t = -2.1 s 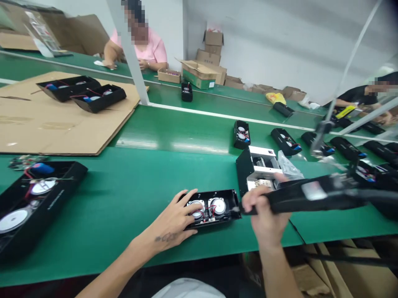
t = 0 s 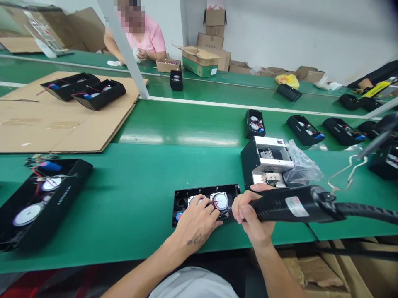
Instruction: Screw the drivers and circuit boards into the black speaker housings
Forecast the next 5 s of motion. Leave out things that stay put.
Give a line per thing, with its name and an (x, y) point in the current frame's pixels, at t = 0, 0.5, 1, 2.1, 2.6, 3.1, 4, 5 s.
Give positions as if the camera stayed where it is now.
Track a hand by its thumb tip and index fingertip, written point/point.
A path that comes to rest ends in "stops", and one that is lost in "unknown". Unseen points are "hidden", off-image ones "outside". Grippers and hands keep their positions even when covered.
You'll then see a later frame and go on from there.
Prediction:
black electric screwdriver: (287, 204) (306, 204) (321, 203) hidden hidden (280, 178) stops
black speaker housing: (207, 205) (206, 206) (235, 123) stops
black speaker housing: (41, 201) (41, 201) (41, 201) (41, 201) (120, 189) (198, 206) (203, 206) (208, 204)
left hand: (221, 220)/(213, 219) (223, 219)/(214, 221) (192, 189)/(194, 181) (88, 179)/(92, 170) (87, 196)/(95, 184) (162, 200)/(168, 191) (181, 205)/(189, 204) (197, 225)/(195, 220)

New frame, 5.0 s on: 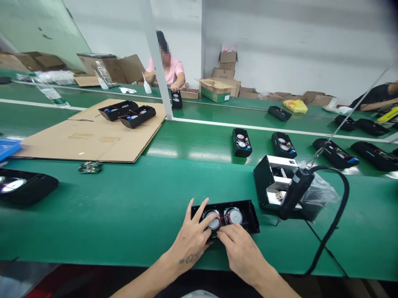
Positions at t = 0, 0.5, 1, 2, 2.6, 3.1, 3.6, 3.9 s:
black electric screwdriver: (295, 193) (295, 193) (295, 193) (295, 193) (320, 200) (316, 186) (323, 182) (302, 214)
black speaker housing: (224, 219) (223, 207) (222, 207) (227, 215) (223, 218) (227, 215) stops
left hand: (213, 239)/(211, 233) (214, 221)/(205, 213) (216, 221)/(204, 211) (213, 238)/(211, 231) (214, 238)/(208, 234) (219, 236)/(216, 229) stops
right hand: (229, 239)/(216, 239) (220, 216)/(215, 208) (217, 217)/(218, 211) (256, 207)/(258, 196) (294, 196)/(303, 191) (290, 187)/(300, 179) (292, 183)/(302, 182) (259, 215)/(265, 199)

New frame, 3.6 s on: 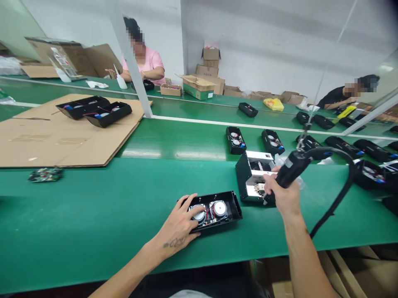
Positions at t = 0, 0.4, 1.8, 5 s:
black electric screwdriver: (289, 172) (267, 202) (271, 211) (269, 184)
black speaker housing: (210, 212) (203, 213) (206, 213) (212, 130)
left hand: (201, 234)/(197, 228) (201, 235)/(198, 228) (198, 231)/(201, 225) (205, 137)/(203, 136)
right hand: (264, 175)/(273, 173) (230, 208)/(235, 192) (231, 204)/(238, 192) unknown

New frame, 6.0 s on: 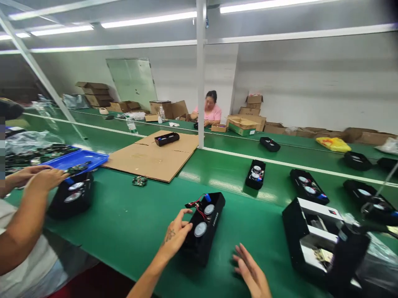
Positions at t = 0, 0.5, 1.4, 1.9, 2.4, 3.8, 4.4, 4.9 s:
black speaker housing: (204, 226) (245, 263) (249, 266) (249, 264) (249, 269) (249, 252) (249, 250) (251, 253)
left hand: (192, 225)/(192, 215) (213, 234)/(214, 228) (227, 257)/(230, 265) (230, 273)/(238, 271) (229, 283)/(236, 276) (236, 270)/(230, 250) (239, 268)/(229, 254) (239, 272)/(232, 264)
right hand: (239, 256)/(237, 243) (260, 258)/(239, 238) (252, 267)/(252, 263) (252, 275)/(240, 277) (255, 290)/(238, 287) (245, 268)/(241, 252) (238, 266)/(236, 249) (240, 270)/(235, 255)

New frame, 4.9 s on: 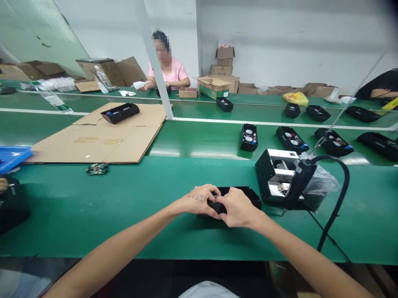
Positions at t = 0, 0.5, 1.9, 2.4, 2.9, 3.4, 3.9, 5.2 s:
black electric screwdriver: (300, 182) (295, 183) hidden (243, 204) (246, 207) (334, 172) (311, 196) (349, 218)
black speaker housing: (228, 203) (228, 213) (228, 209) (225, 210) (223, 207) (231, 207) stops
left hand: (220, 220)/(214, 215) (216, 231)/(213, 227) (222, 225)/(226, 216) (223, 222)/(229, 212) (221, 220)/(226, 213) (241, 232)/(235, 216) (238, 222)/(233, 220) (244, 221)/(244, 225)
right hand: (220, 218)/(216, 208) (287, 186)/(297, 181) unknown

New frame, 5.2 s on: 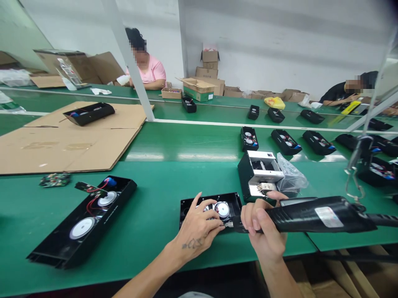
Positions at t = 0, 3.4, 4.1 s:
black electric screwdriver: (308, 216) (268, 186) (268, 186)
black speaker housing: (212, 214) (202, 140) (202, 140)
black speaker housing: (87, 221) (31, 234) (176, 210)
left hand: (224, 225)/(224, 229) (107, 178)/(103, 171) (173, 199)/(172, 191)

